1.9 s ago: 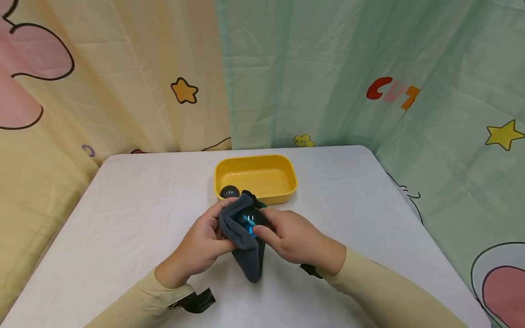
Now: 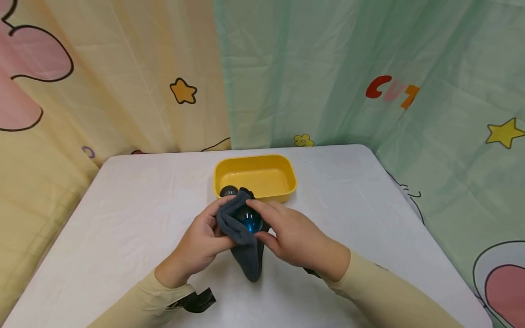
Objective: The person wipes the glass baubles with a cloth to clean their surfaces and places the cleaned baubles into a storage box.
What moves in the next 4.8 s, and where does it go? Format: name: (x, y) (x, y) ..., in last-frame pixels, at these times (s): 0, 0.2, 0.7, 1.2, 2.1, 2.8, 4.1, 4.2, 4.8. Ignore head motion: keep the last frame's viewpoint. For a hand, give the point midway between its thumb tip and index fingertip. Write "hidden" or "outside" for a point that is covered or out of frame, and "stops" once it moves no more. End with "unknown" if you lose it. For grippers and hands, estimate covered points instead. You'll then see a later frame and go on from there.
right hand: (248, 221) (250, 223) (248, 224) (248, 223) (251, 226) (251, 224) (247, 223) (248, 224) (250, 231)

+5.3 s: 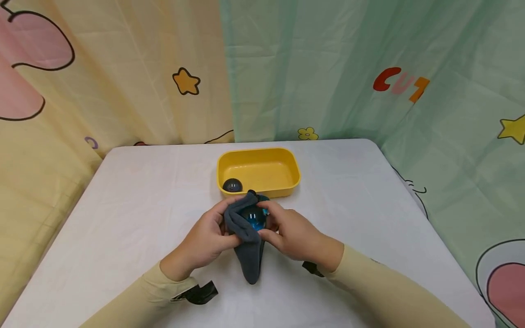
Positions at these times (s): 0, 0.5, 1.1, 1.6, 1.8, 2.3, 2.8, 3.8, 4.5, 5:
dark gray cloth: (245, 238) (246, 234) (246, 239) (244, 239) (245, 242) (242, 235) (244, 239) (238, 239) (219, 230) (219, 231)
green glass bauble: (254, 219) (252, 217) (255, 223) (253, 219) (254, 223) (250, 217) (254, 222) (250, 220) (261, 169) (254, 171)
left hand: (246, 218) (244, 214) (245, 220) (244, 217) (244, 220) (241, 214) (244, 219) (237, 216) (209, 215) (210, 216)
right hand: (255, 223) (253, 219) (254, 226) (253, 223) (255, 228) (250, 220) (254, 226) (250, 222) (260, 169) (250, 171)

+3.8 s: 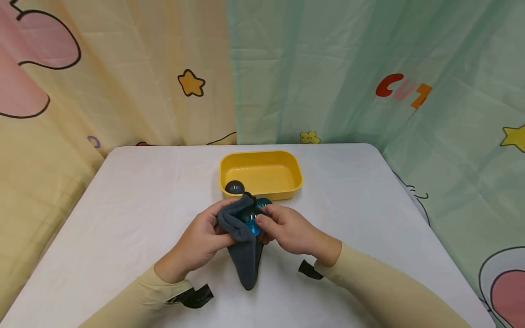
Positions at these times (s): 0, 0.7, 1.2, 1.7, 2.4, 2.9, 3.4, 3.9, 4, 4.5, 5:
dark gray cloth: (241, 241) (222, 231) (222, 232) (224, 233) (225, 233) (226, 233) (227, 234) (227, 236) (228, 236) (228, 236) (238, 244)
green glass bauble: (253, 221) (263, 171) (256, 173) (257, 176) (258, 181) (257, 188) stops
blue glass bauble: (264, 204) (264, 204) (264, 204) (264, 204) (264, 204) (264, 204) (267, 214) (267, 215) (267, 215) (271, 214) (255, 222)
left hand: (240, 218) (213, 216) (213, 217) (214, 219) (216, 218) (217, 219) (218, 220) (219, 221) (219, 221) (220, 220) (235, 222)
right hand: (253, 224) (263, 171) (252, 173) (253, 178) (251, 177) (259, 211) (264, 218) (263, 218) (263, 217) (265, 218) (246, 226)

